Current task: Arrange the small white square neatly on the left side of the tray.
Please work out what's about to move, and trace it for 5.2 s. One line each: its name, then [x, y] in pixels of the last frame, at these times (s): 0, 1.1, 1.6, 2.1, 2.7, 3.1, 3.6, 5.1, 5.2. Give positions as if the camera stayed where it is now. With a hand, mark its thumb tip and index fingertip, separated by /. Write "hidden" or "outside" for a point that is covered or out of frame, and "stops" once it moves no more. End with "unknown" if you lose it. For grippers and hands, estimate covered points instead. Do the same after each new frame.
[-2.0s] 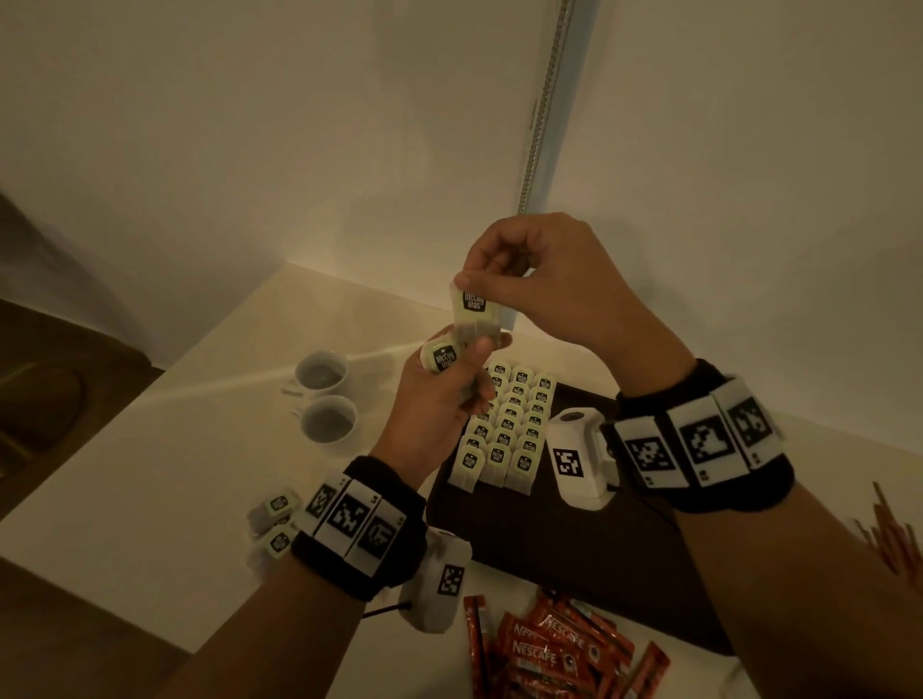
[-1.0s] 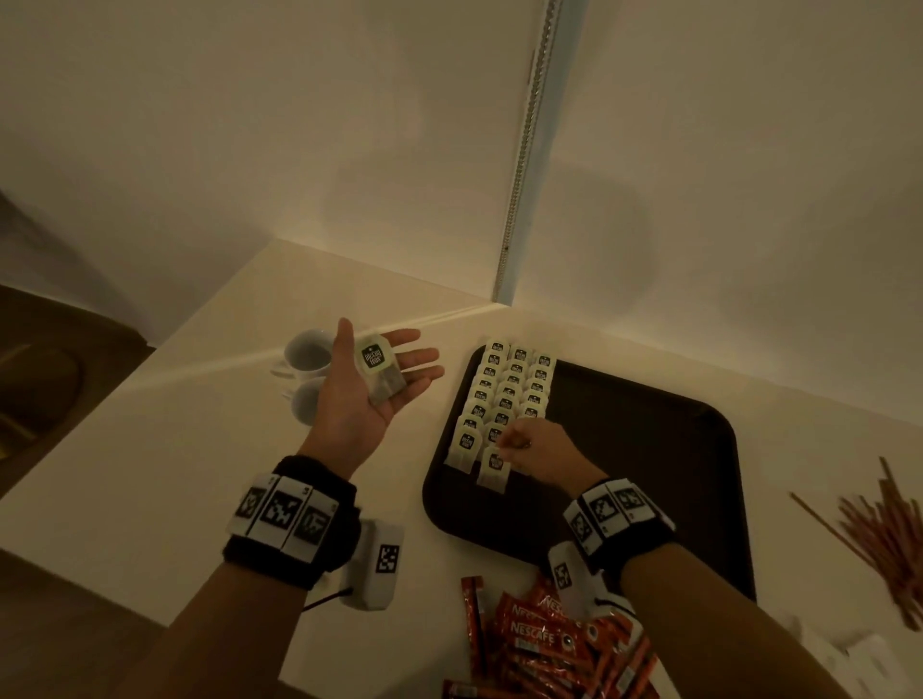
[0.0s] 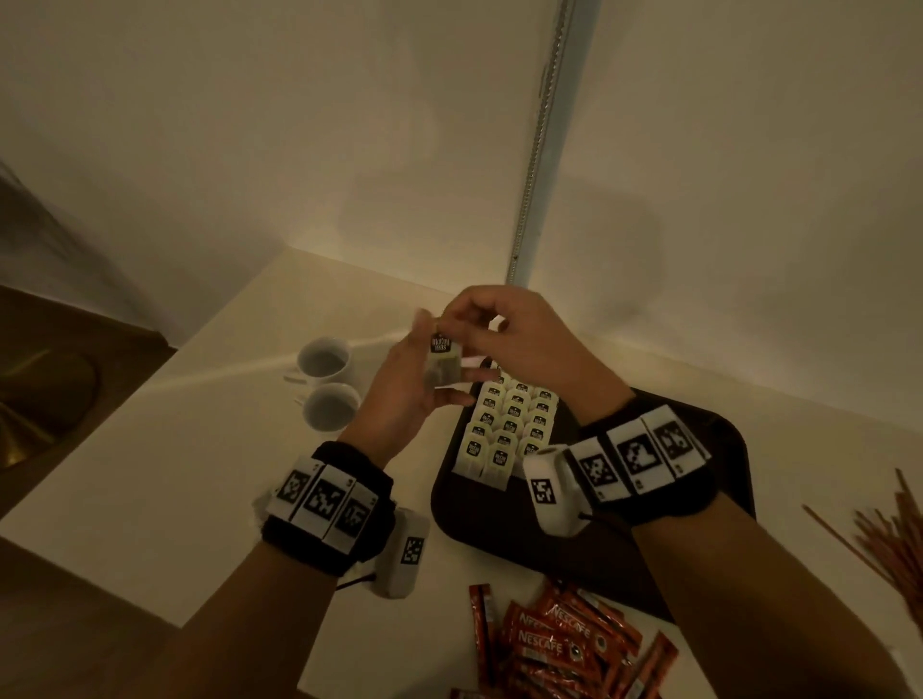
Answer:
white tea bag with dark label: [443, 357] [461, 317] [465, 310] [476, 321] [533, 481] [525, 477] stops
white tea bag with dark label: hidden hidden hidden hidden hidden [312, 565] [312, 565] [426, 397] [433, 389]
left hand: [439, 305]/[481, 319] [498, 343]/[506, 318] [492, 319]/[495, 298] [504, 345]/[509, 312] [332, 529]/[345, 519] [295, 592]/[306, 583] [277, 561]/[278, 554] [448, 411]/[446, 407] [458, 406]/[468, 393]
right hand: [444, 326]/[442, 329] [446, 280]/[446, 280] [455, 273]/[455, 275] [470, 287]/[472, 288] [540, 463]/[539, 464] [534, 462]/[537, 459] [497, 456]/[500, 454] [429, 391]/[437, 376] [438, 379]/[439, 364]

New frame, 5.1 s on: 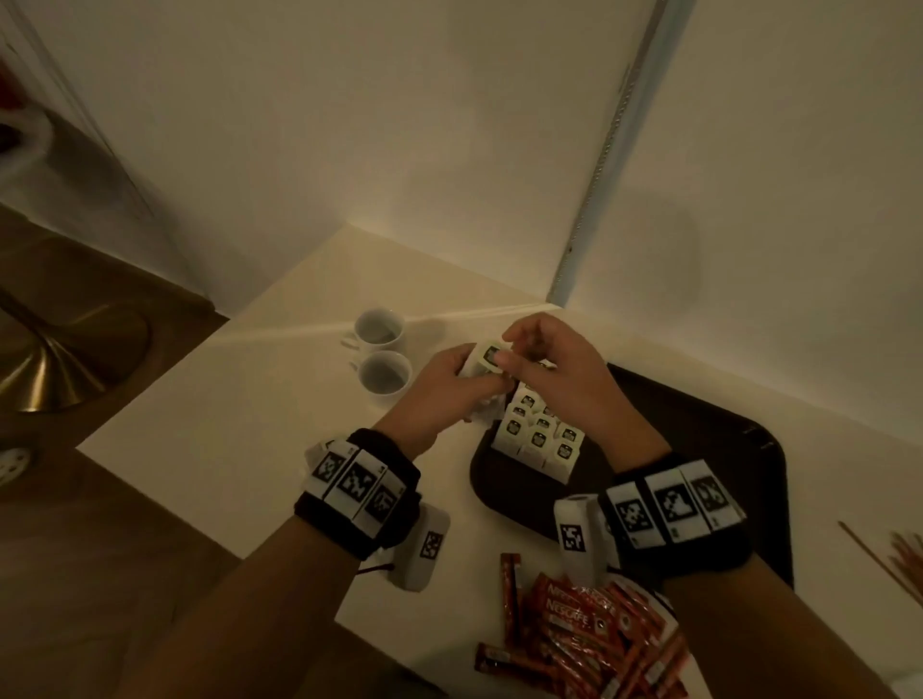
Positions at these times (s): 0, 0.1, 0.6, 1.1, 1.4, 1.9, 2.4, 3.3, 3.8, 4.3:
white tea bag with dark label: [487, 363] [496, 355] [576, 287] [586, 273] [586, 282] [603, 275] [593, 285] [507, 449] [516, 444] [516, 444]
white tea bag with dark label: hidden hidden [521, 330] [552, 306] [550, 300] [559, 312] [543, 323] [422, 350] [476, 353] [533, 321]
left hand: [509, 377]/[508, 372] [519, 372]/[530, 361] [564, 337]/[556, 310] [587, 308]/[591, 298] [578, 300]/[588, 290] [610, 311]/[595, 309] [594, 317]/[586, 315] [372, 304]/[456, 334] [429, 299]/[504, 339] [498, 280]/[546, 308]
right hand: [496, 354]/[503, 342] [505, 344]/[506, 332] [581, 261]/[584, 261] [591, 241]/[604, 248] [584, 259]/[596, 261] [597, 246]/[613, 252] [591, 255]/[602, 266] [519, 438]/[521, 436] [486, 334]/[489, 317] [529, 296]/[527, 288]

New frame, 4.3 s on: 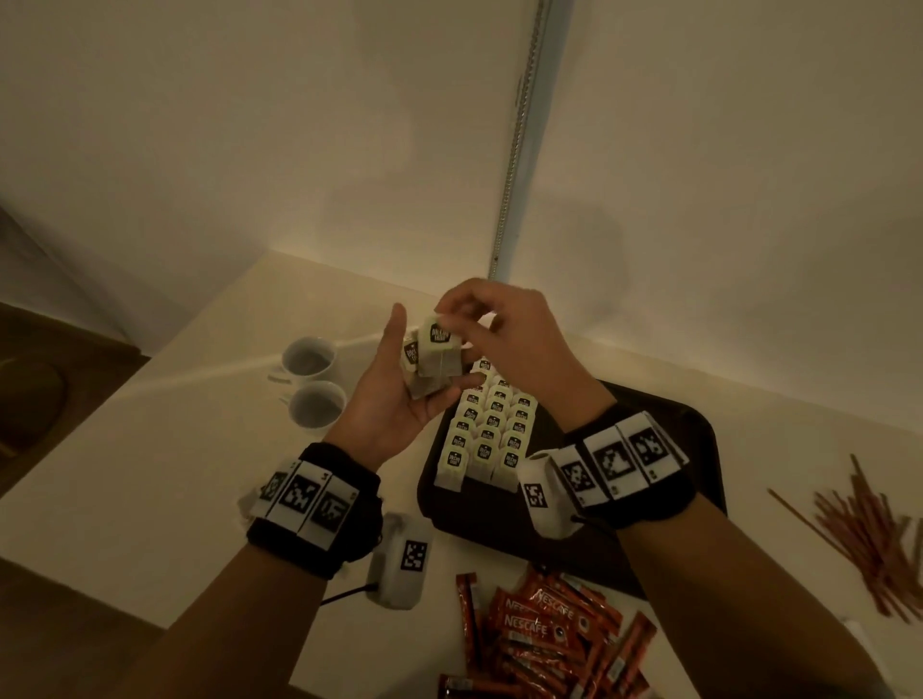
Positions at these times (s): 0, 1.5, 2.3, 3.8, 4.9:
white tea bag with dark label: [440, 346] [481, 485] [477, 477] stops
white tea bag with dark label: [414, 362] [373, 371] [424, 355] [511, 497] [504, 485]
white tea bag with dark label: [262, 497] [262, 497] [262, 497] [262, 497] [245, 538]
left hand: [409, 304]/[464, 326] [322, 324]/[411, 342] [417, 295]/[461, 314] [312, 528]/[324, 516] [268, 534]/[273, 497]
right hand: [442, 317]/[439, 309] [492, 469]/[491, 463] [426, 324]/[424, 323] [521, 480]/[519, 477] [548, 502]/[540, 493]

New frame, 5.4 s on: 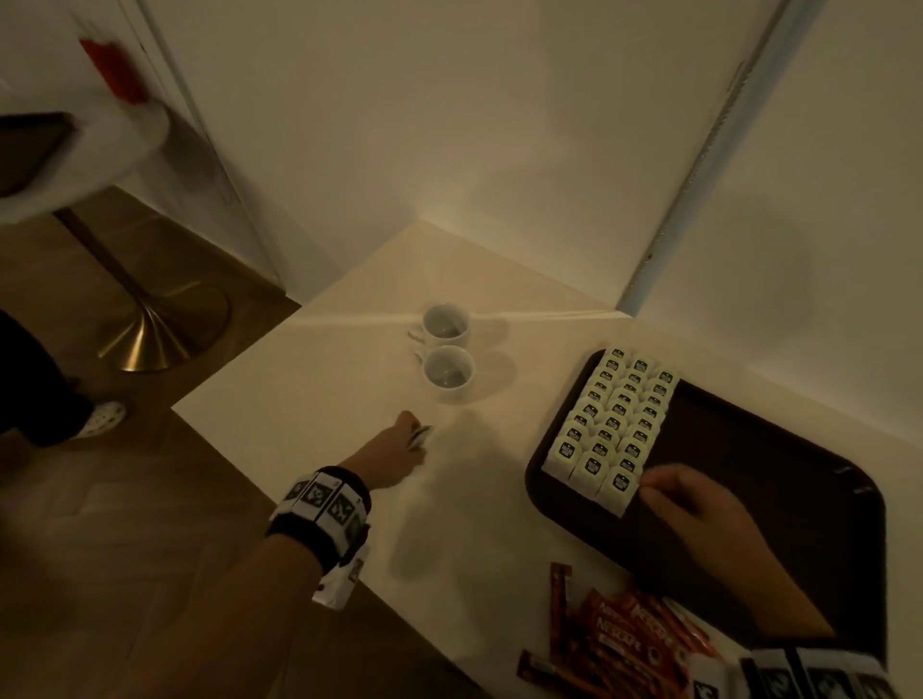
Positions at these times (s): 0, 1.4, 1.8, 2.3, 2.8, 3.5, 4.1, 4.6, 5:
white tea bag with dark label: [418, 437] [693, 273] [670, 270] [690, 281] [680, 289] [568, 470] [561, 469] [583, 469] [583, 469]
white tea bag with dark label: hidden [620, 311] [627, 310] [651, 315] [632, 322] [499, 361] [504, 362] [572, 336] [648, 312]
left hand: [425, 449]/[419, 436] [630, 314]/[634, 297] [651, 308]/[639, 288] [676, 307]/[657, 292] [652, 325]/[649, 311] [464, 321]/[517, 332] [473, 329]/[525, 341] [546, 305]/[591, 314] [617, 328]/[613, 310]
right hand: [643, 497]/[636, 486] [649, 278]/[664, 266] [660, 247]/[667, 242] [656, 231]/[665, 245] [655, 249]/[659, 252] [579, 454]/[572, 449] [574, 445]/[578, 439] [563, 339]/[569, 309] [636, 289]/[630, 285]

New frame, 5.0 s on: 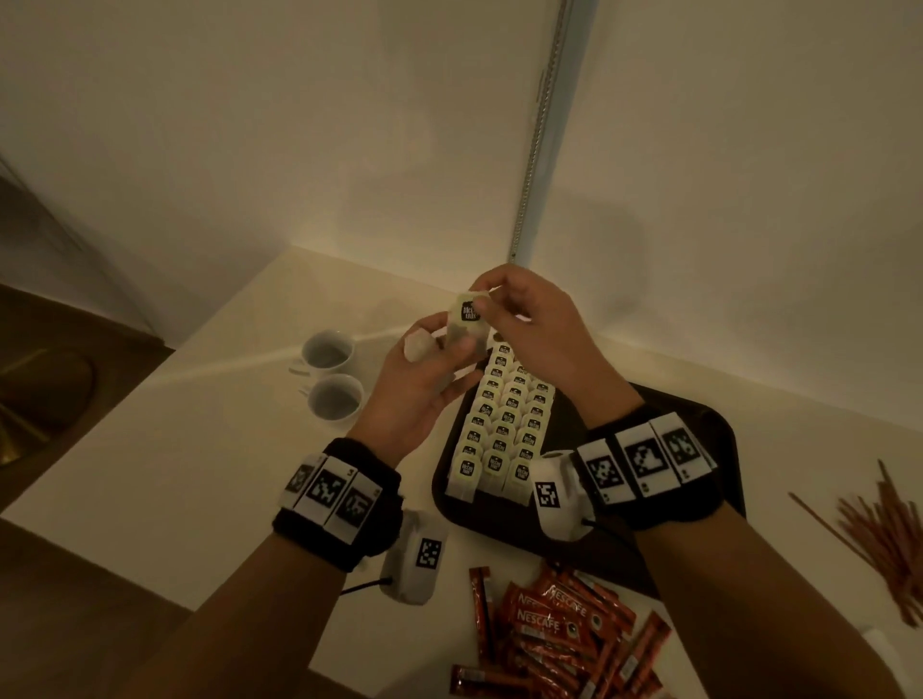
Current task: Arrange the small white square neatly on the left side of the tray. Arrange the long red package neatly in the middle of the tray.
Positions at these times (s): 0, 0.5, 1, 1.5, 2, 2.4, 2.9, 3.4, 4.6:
white tea bag with dark label: [467, 323] [472, 286] [473, 290] [500, 391] [493, 492] stops
white tea bag with dark label: [420, 344] [415, 322] [418, 328] [407, 376] [403, 367] [417, 359] [465, 307] [482, 279] [520, 499]
left hand: [466, 336]/[462, 319] [465, 313]/[459, 294] [466, 319]/[462, 301] [391, 331]/[430, 345] [397, 352]/[401, 354] [409, 346]/[424, 341] [480, 332]/[479, 306] [483, 305]/[485, 287] [293, 579]/[306, 571]
right hand: [477, 296]/[471, 293] [495, 268]/[489, 260] [492, 269]/[484, 259] [510, 373]/[500, 366] [504, 474]/[501, 470] [497, 465]/[501, 458] [468, 276]/[462, 276] [496, 247]/[491, 243] [531, 486]/[530, 480]

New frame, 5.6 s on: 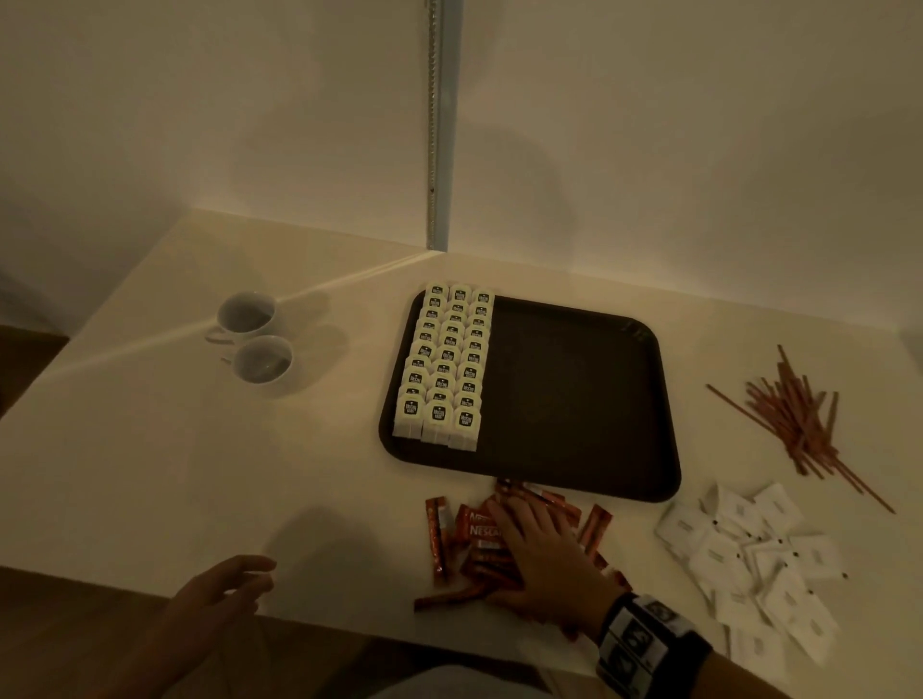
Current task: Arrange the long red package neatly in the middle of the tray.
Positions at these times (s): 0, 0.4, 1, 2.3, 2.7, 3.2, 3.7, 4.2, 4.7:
bunch of red Nescafe sachets: [498, 530] [502, 525] [522, 487] [511, 263] [457, 238] [455, 269] [446, 240] [468, 230] [469, 255]
red Nescafe sachet: hidden hidden hidden [519, 297] [492, 300] [490, 285] [484, 289] [520, 289] [516, 296]
left hand: [256, 589]/[270, 577] [259, 592]/[271, 582] [277, 530]/[294, 521] [511, 284]/[531, 281] [475, 260]/[480, 256] [451, 242]/[473, 263] [469, 243]/[474, 266] [494, 277]/[490, 277] [491, 304]/[493, 292]
right hand: [475, 596]/[491, 502] [492, 537]/[491, 497] [515, 498]/[509, 477] [487, 314]/[480, 300] [482, 321]/[493, 287] [505, 294]/[502, 283] [484, 310]/[479, 300] [538, 281]/[528, 268] [536, 284]/[529, 272]

